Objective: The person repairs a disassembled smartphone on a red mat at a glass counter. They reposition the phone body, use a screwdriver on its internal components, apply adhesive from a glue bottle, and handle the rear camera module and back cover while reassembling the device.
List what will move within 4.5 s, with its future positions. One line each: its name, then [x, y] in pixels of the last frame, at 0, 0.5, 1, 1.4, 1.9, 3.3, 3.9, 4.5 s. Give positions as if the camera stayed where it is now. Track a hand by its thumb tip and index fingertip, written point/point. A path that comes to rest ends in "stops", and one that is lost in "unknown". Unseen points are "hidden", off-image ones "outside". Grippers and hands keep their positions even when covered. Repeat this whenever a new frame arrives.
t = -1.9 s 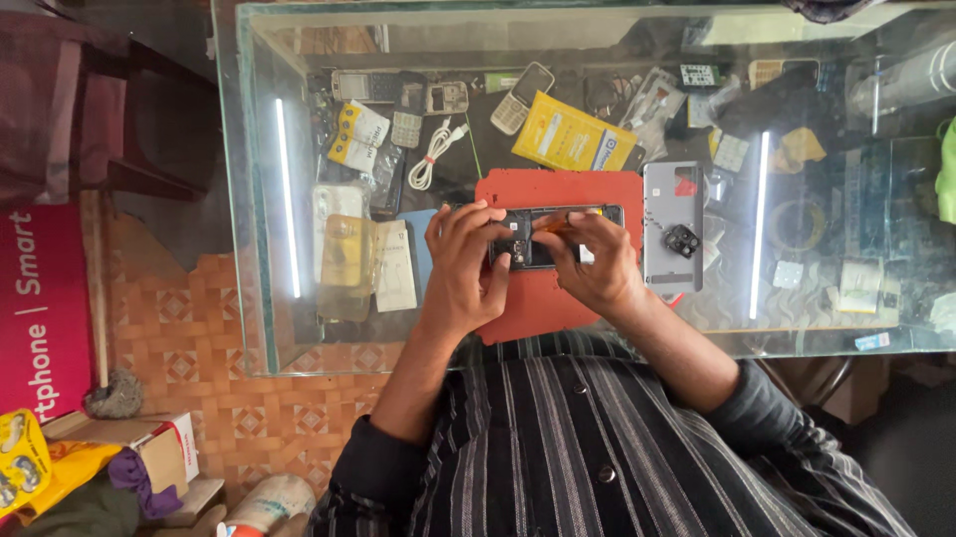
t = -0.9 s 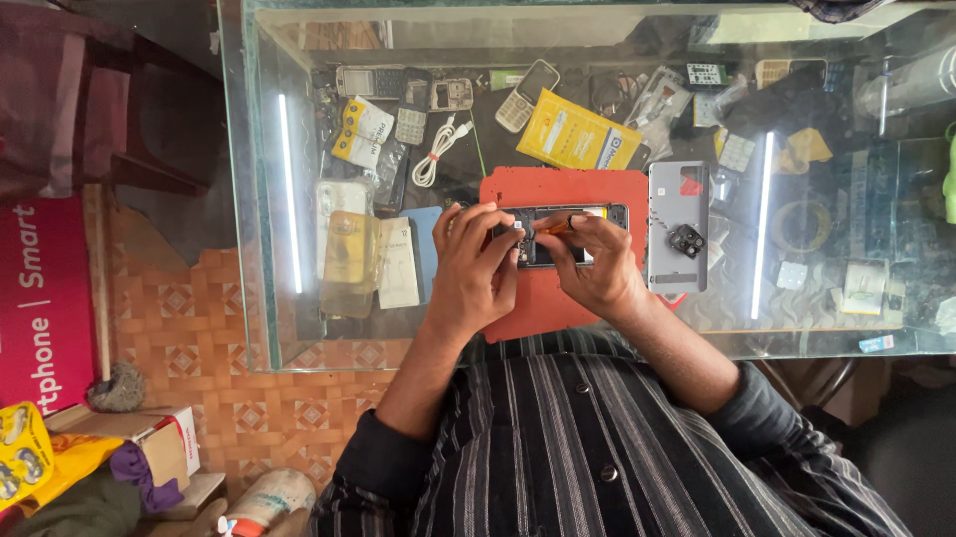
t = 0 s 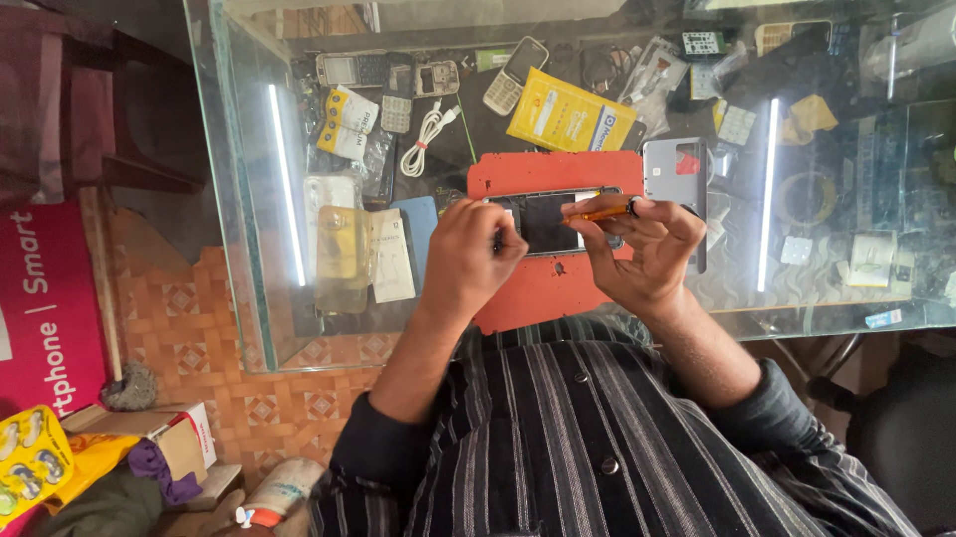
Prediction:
orange precision screwdriver: [600, 213] [573, 249] [553, 249] [536, 227] [537, 228] [539, 213] [538, 218] [535, 221]
left hand: [511, 231]/[504, 227] [519, 252]/[489, 242] [521, 250]/[490, 241] [489, 248]/[493, 220] [488, 251]/[492, 218] [533, 260]/[481, 188] stops
right hand: [584, 219]/[637, 206] [554, 258]/[614, 249] [541, 259]/[577, 248] [538, 235]/[550, 228] [536, 235]/[550, 226] [513, 222]/[550, 195] [519, 227]/[551, 203] [519, 233]/[533, 216]

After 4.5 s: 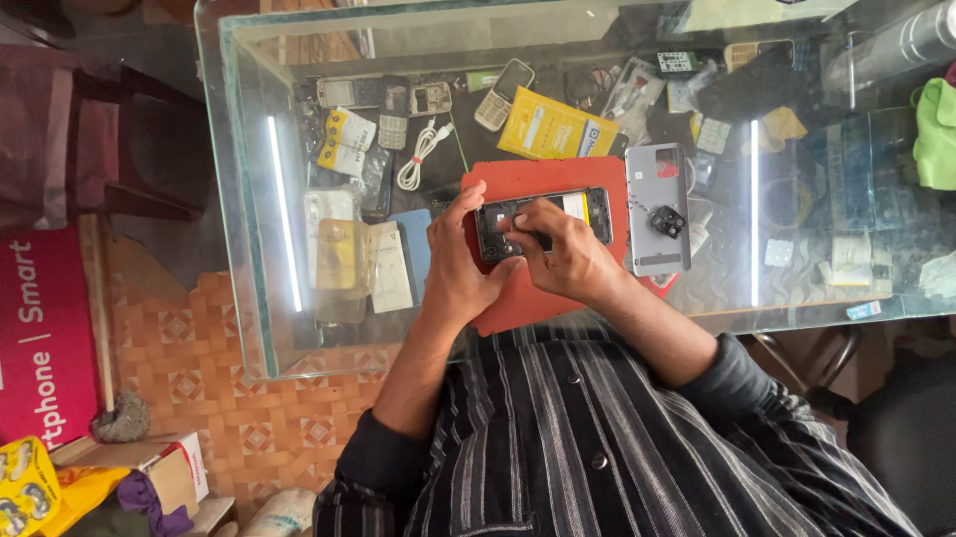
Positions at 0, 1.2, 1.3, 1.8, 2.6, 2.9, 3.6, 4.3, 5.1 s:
orange precision screwdriver: [526, 222] [668, 253] [666, 256] [576, 284] [607, 178] [591, 182] [614, 158] [514, 195] [513, 191]
left hand: [524, 263]/[477, 194] [525, 260]/[489, 198] [529, 259]/[490, 199] [559, 302]/[558, 285] [539, 279]/[537, 272] [538, 273]/[539, 260] stops
right hand: [512, 236]/[524, 216] [663, 260]/[670, 255] [661, 263]/[667, 256] [573, 297]/[582, 286] [599, 186]/[600, 177] [601, 190]/[596, 177] [610, 170]/[620, 170] [525, 200]/[526, 187] [510, 206]/[512, 188]

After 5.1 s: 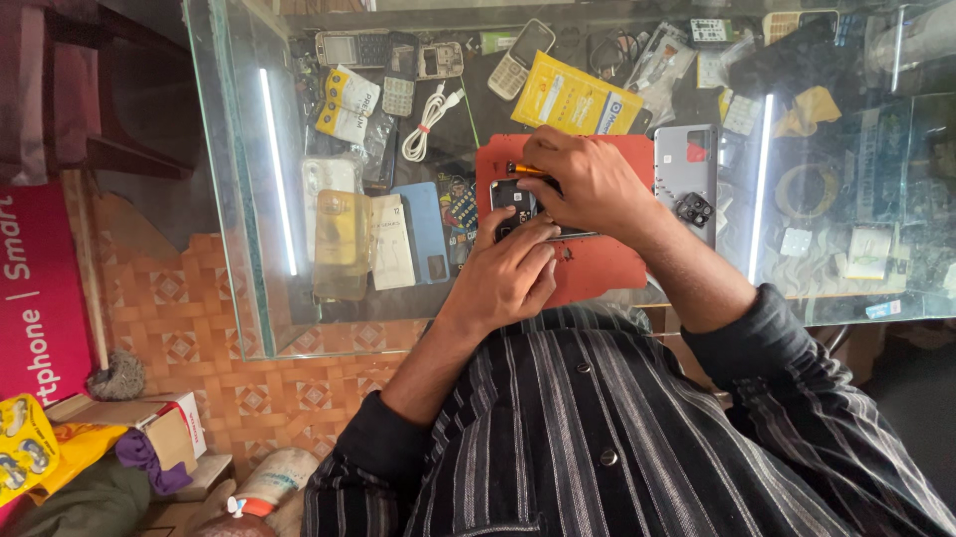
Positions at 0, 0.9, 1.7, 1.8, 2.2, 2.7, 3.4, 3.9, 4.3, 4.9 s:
orange precision screwdriver: [529, 170] [521, 170] [515, 175] [516, 171] [509, 171] [553, 110] [621, 166] [578, 192] [577, 176] [546, 193]
left hand: [549, 262]/[549, 250] [547, 263]/[547, 252] [547, 261]/[549, 248] [547, 261]/[549, 248] [547, 260]/[549, 245] [546, 262]/[545, 255] [514, 265]/[512, 258] [534, 232]/[530, 228] [530, 231]/[530, 227] [526, 233]/[523, 231]
right hand: [525, 186]/[528, 167] [532, 191]/[528, 169] [525, 185]/[520, 171] [525, 179]/[520, 169] [524, 178]/[523, 166] [562, 127]/[569, 132] [610, 177]/[606, 179] [590, 199]/[572, 178] [583, 190]/[567, 170] [552, 246]/[554, 191]

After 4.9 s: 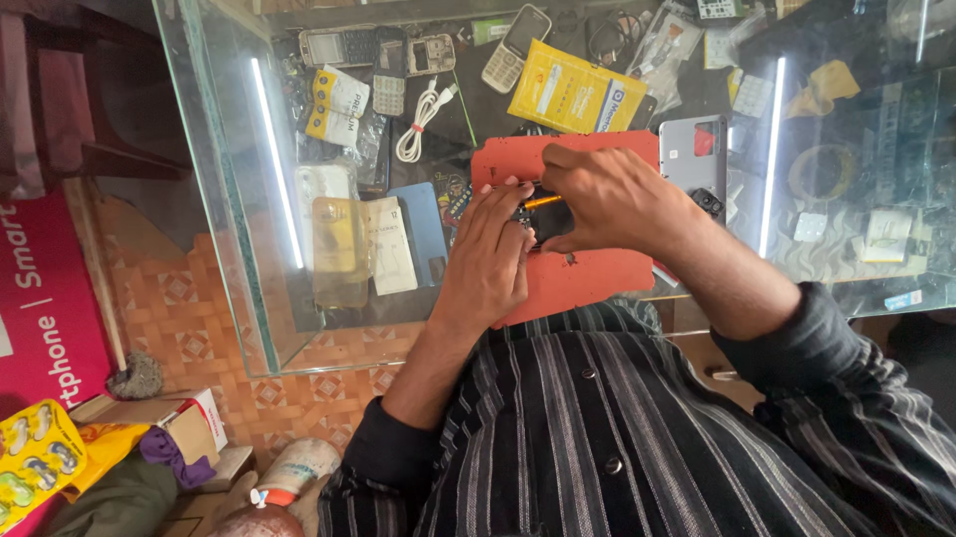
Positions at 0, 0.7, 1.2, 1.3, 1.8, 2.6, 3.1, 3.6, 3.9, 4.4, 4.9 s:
opened black smartphone body: [557, 210] [564, 210] [568, 210] [570, 215] [560, 236] [558, 237] [561, 233] [569, 236] [566, 236] [566, 229] [564, 280]
orange precision screwdriver: [545, 200] [644, 139] [669, 188] [672, 178] stops
left hand: [526, 238]/[523, 237] [522, 239]/[519, 238] [527, 245]/[517, 249] [531, 249]/[520, 254] [521, 254]/[511, 256] [517, 258]/[519, 256] [516, 254]/[517, 252] [535, 268]/[539, 258] [536, 265]/[537, 255] [525, 253]/[522, 249] [511, 277]/[509, 284]
right hand: [554, 249]/[554, 192] [647, 159]/[635, 124] [642, 187]/[652, 164] [616, 201]/[622, 166] [574, 232]/[583, 220] [561, 235]/[583, 221] [615, 213]/[615, 204] [578, 218]/[582, 214] [576, 210]/[586, 205] [664, 181]/[656, 181] [630, 309]/[605, 245]

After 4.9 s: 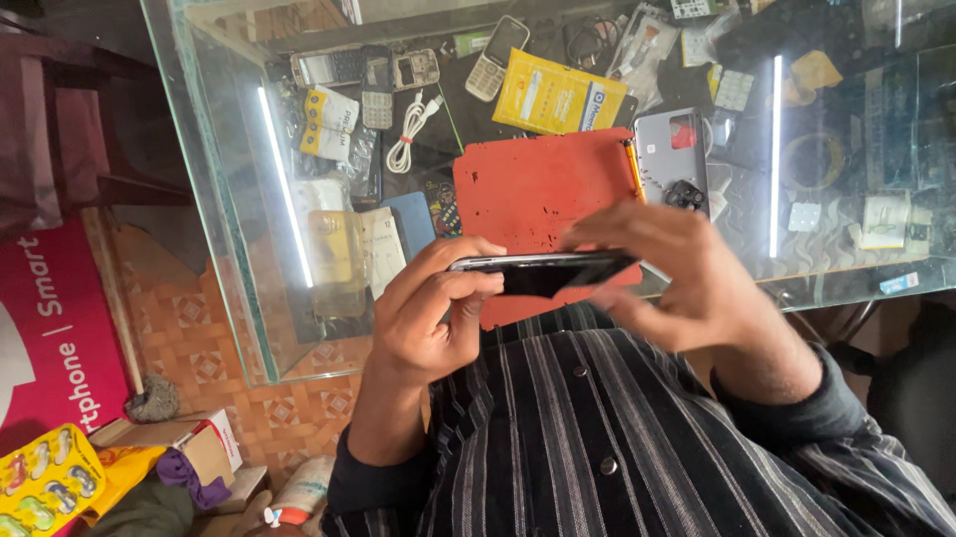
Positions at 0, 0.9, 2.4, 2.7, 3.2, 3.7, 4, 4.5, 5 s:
opened black smartphone body: [542, 273] [520, 268] [504, 232] [508, 231] [524, 248] [536, 262] [541, 271] [545, 267] [534, 244]
left hand: [488, 272]/[485, 278] [529, 270]/[522, 263] [502, 231]/[499, 223] [508, 232]/[505, 227] [534, 263]/[526, 261] [544, 268]/[539, 263] [547, 273]/[541, 269] [549, 271]/[541, 265] [536, 257]/[530, 254]
right hand: [606, 297]/[578, 236] [604, 251]/[580, 257] [567, 266]/[563, 259] [574, 264]/[571, 261] [596, 238]/[584, 237] [599, 242]/[598, 246] [605, 253]/[598, 255] [607, 243]/[602, 253] [574, 223]/[575, 231]

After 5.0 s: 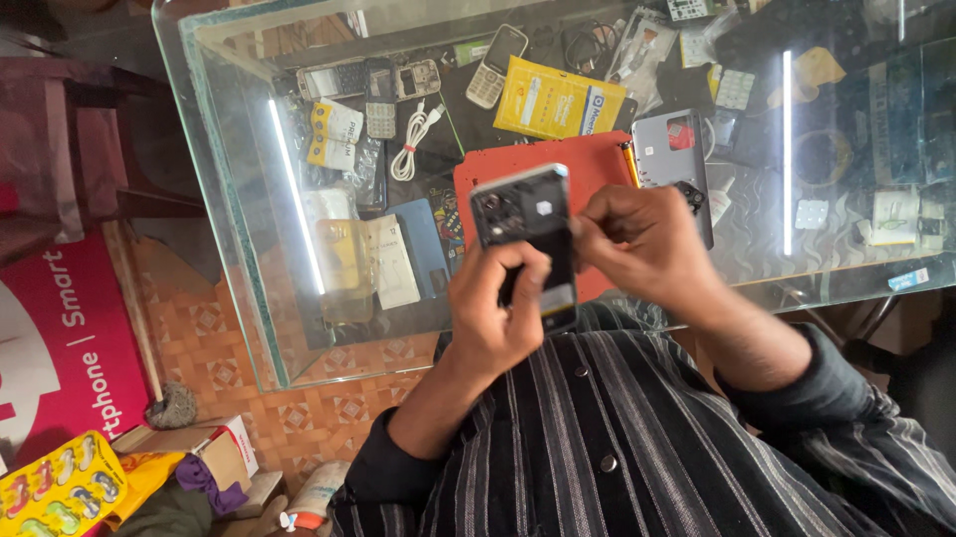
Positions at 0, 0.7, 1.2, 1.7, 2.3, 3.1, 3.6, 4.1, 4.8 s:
opened black smartphone body: [526, 249] [538, 227] stops
orange precision screwdriver: [630, 169] [630, 169] [629, 171] [628, 162] [557, 270] [512, 234] [515, 231] [528, 223] [580, 204]
red work mat: [547, 227] [547, 227] [547, 227] [574, 219] stops
grey phone back cover: [671, 179] [671, 179] [670, 173] [693, 174] [689, 181] stops
left hand: [535, 261]/[529, 258] [498, 282]/[503, 280] [466, 268]/[465, 263] [505, 272]/[504, 262] [525, 277]/[515, 272] [488, 260]/[499, 242] [496, 259]/[502, 234] [497, 247]/[492, 227] [501, 229]/[491, 227]
right hand: [573, 227]/[574, 235] [575, 266]/[551, 200] [629, 200]/[644, 192] [632, 198]/[663, 139] [551, 281]/[597, 266] [521, 241]/[522, 228] [520, 238]/[533, 224] [531, 228]/[547, 215] [573, 214]/[614, 190]

